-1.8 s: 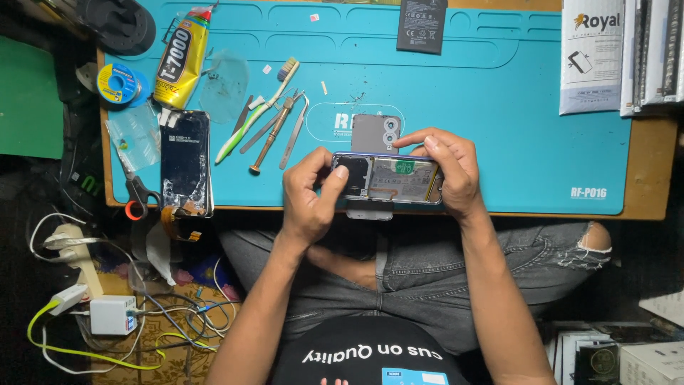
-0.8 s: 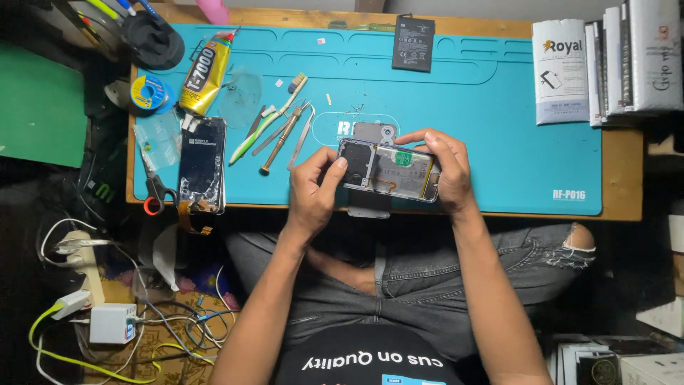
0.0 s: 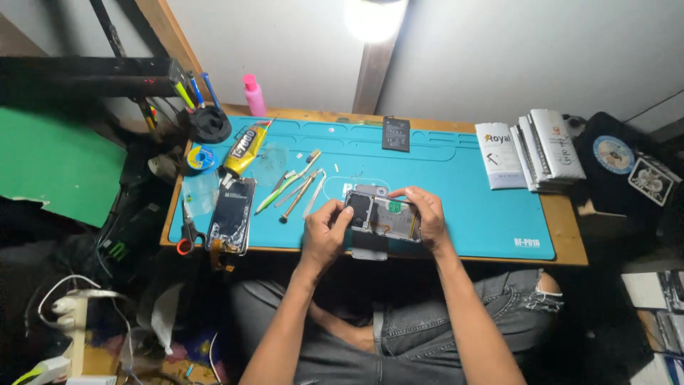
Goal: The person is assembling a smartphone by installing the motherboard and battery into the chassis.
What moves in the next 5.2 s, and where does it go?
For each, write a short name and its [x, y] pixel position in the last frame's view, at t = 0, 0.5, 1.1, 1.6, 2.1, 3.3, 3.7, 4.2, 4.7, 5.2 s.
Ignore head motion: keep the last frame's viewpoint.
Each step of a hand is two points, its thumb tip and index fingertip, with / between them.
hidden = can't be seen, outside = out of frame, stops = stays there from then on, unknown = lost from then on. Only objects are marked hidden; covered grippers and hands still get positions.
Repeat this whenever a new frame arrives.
smartphone body with cracked screen: [384, 216] [390, 222] [403, 215] [411, 197] [418, 187] [407, 205] [407, 206] [400, 212] [398, 188] [421, 189]
purple phone midframe: [384, 216] [390, 222] [404, 208] [408, 197] [412, 186] [397, 201] [396, 203] [392, 208] [398, 188] [419, 184]
left hand: [349, 211]/[350, 222] [354, 220]/[359, 216] [361, 201]/[370, 191] [388, 193]/[382, 164] [388, 186]/[398, 176] [384, 214]/[390, 207] [385, 212]/[385, 211] [377, 207]/[384, 192] [362, 191]/[365, 180] [410, 219]/[405, 195]
right hand: [411, 193]/[396, 196] [420, 198]/[395, 204] [430, 205]/[383, 204] [427, 212]/[396, 173] [409, 221]/[413, 160] [403, 235]/[400, 182] [402, 238]/[398, 183] [397, 247]/[388, 192] [397, 230]/[424, 143] [430, 173]/[416, 175]

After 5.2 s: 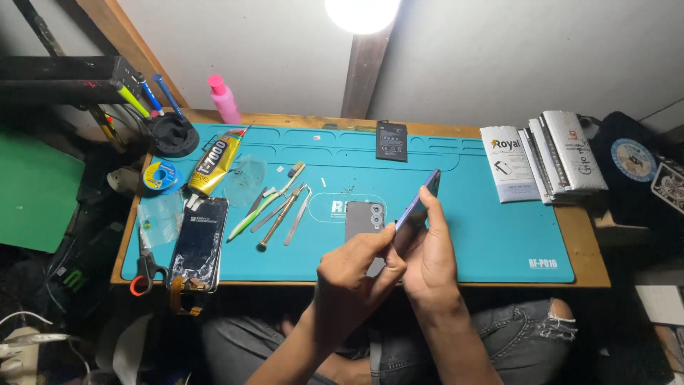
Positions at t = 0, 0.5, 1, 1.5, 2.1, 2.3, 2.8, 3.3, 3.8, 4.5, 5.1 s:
smartphone body with cracked screen: [415, 217] [419, 218] [417, 217] [413, 211] [406, 218] [404, 222] [395, 233] [390, 250] [396, 247] [402, 248] [403, 235]
purple phone midframe: [413, 211] [417, 212] [412, 210] [404, 209] [395, 215] [393, 217] [382, 230] [380, 252] [388, 246] [392, 241] [398, 233]
left hand: [400, 259]/[393, 228] [397, 263]/[397, 240] [389, 264]/[389, 241] [385, 260]/[388, 252] [389, 248]/[391, 221] [385, 248]/[391, 229] [376, 230]/[377, 187] [366, 217]/[376, 196] [371, 223]/[382, 216] [367, 248]/[390, 211] [362, 228]/[369, 202]
right hand: [427, 195]/[410, 196] [432, 193]/[416, 207] [425, 195]/[417, 196] [408, 195]/[409, 168] [397, 197]/[421, 169] [399, 199]/[422, 172] [396, 206]/[408, 175] [371, 239]/[390, 189] [371, 259]/[398, 191] [387, 287]/[403, 186] [392, 263]/[413, 166]

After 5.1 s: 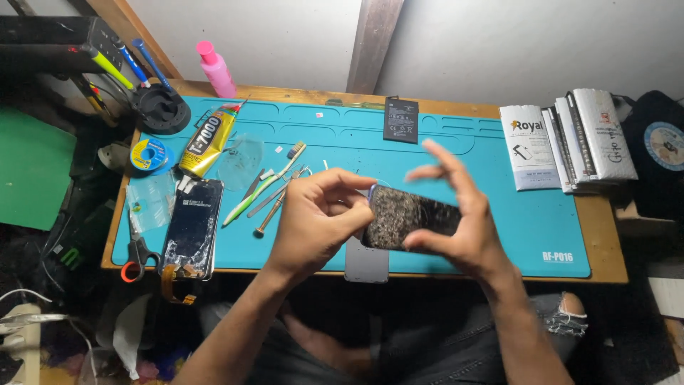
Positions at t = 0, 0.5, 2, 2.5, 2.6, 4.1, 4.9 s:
smartphone body with cracked screen: [411, 220] [415, 196] [418, 195] [406, 212] [405, 213] [407, 223] [429, 190]
purple phone midframe: [406, 217] [413, 190] [407, 190] [390, 211] [389, 211] [398, 219] [427, 184]
left hand: [367, 211]/[375, 183] [396, 219]/[408, 209] [400, 209]/[401, 169] [388, 186]/[391, 148] [379, 183]/[387, 150] [371, 214]/[394, 185] [400, 219]/[417, 204]
right hand: [398, 250]/[426, 145] [427, 163]/[416, 181] [420, 164]/[439, 137] [402, 187]/[420, 143] [398, 192]/[416, 142] [385, 262]/[396, 150] [446, 147]/[429, 169]

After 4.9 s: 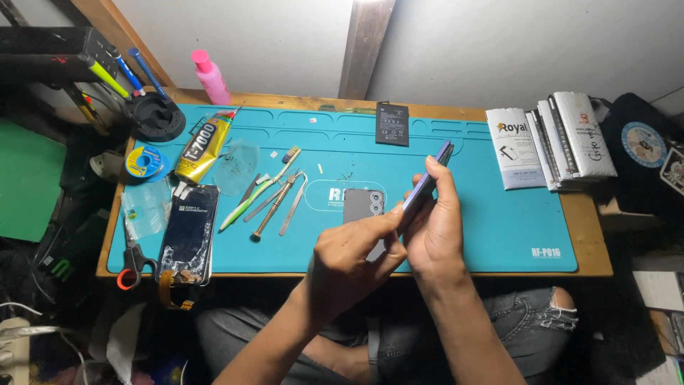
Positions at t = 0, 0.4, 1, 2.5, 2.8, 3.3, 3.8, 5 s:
smartphone body with cracked screen: [421, 198] [423, 194] [434, 189] [397, 235] [396, 236] [399, 236] [401, 236] [390, 242]
purple phone midframe: [419, 191] [418, 188] [425, 185] [397, 235] [396, 236] [399, 236] [396, 229] [381, 235]
left hand: [394, 227]/[409, 212] [394, 231]/[400, 229] [410, 224]/[404, 182] [383, 230]/[381, 202] [385, 231]/[384, 216] [406, 320]/[378, 180] [403, 303]/[369, 183] [384, 230]/[380, 216]
right hand: [436, 156]/[421, 177] [422, 150]/[429, 162] [417, 173]/[478, 137] [424, 224]/[389, 214] [423, 225]/[386, 215] [425, 226]/[382, 216] [432, 224]/[386, 213] [406, 250]/[393, 213]

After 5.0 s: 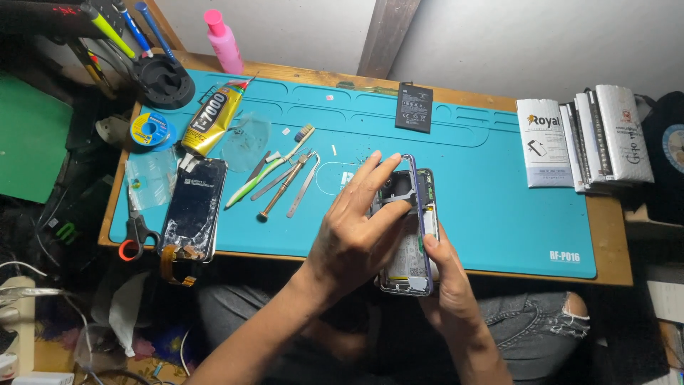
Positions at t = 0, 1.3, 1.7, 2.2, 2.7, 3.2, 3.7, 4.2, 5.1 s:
smartphone body with cracked screen: [408, 232] [411, 237] [408, 238] [410, 239] [411, 239] [407, 240] [412, 241] [412, 239] [436, 231]
purple phone midframe: [402, 225] [406, 232] [401, 229] [396, 228] [401, 229] [403, 237] [416, 238] [415, 236] [440, 225]
black motherboard cover plate: [400, 190] [401, 197] [400, 196] [396, 191] [392, 194] [392, 196] [398, 199] [397, 198] [374, 150]
left hand: [407, 221]/[405, 205] [404, 245]/[406, 190] [394, 223]/[391, 207] [389, 216]/[390, 202] [382, 216]/[381, 167] [362, 187]/[374, 176] [372, 199]/[378, 181] [375, 210]/[378, 186] [344, 159]/[347, 153]
right hand: [426, 242]/[414, 202] [431, 247]/[411, 211] [431, 238]/[408, 208] [429, 235]/[398, 217] [429, 240]/[403, 209] [434, 251]/[399, 210] [456, 244]/[397, 217] [456, 239]/[398, 216] [482, 235]/[421, 202]

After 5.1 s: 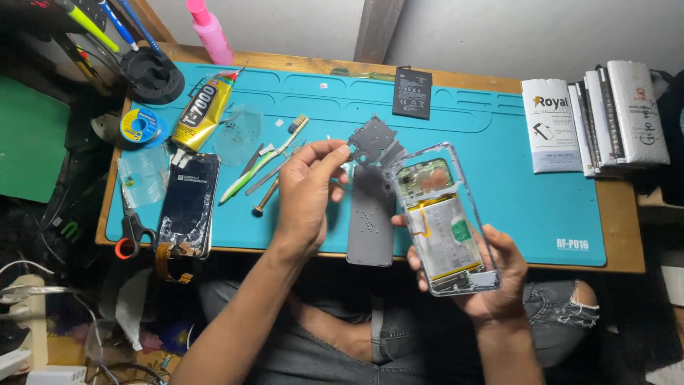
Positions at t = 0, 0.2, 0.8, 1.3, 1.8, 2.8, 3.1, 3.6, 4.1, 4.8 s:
smartphone body with cracked screen: [440, 226] [465, 205] [433, 204] [437, 205] [433, 206] [435, 205] [437, 208] [431, 209] [443, 205] [474, 182]
purple phone midframe: [445, 219] [471, 196] [430, 198] [424, 198] [416, 197] [422, 200] [421, 202] [414, 201] [427, 196] [377, 179]
black motherboard cover plate: [374, 142] [378, 172] [391, 176] stops
left hand: [343, 153]/[347, 146] [351, 171]/[355, 166] [432, 195]/[434, 187] [434, 194]/[438, 183] [438, 195]/[433, 187] [429, 196]/[434, 182] [427, 199]/[430, 187] [418, 198]/[423, 188] [408, 202]/[415, 187] [350, 223]/[347, 207]
right hand: [489, 230]/[425, 195] [514, 210]/[453, 171] [464, 213]/[440, 180] [437, 231]/[440, 175] [427, 233]/[435, 172] [445, 237]/[440, 176] [436, 243]/[441, 169] [425, 241]/[424, 182] [435, 236]/[451, 162] [468, 192]/[478, 150]

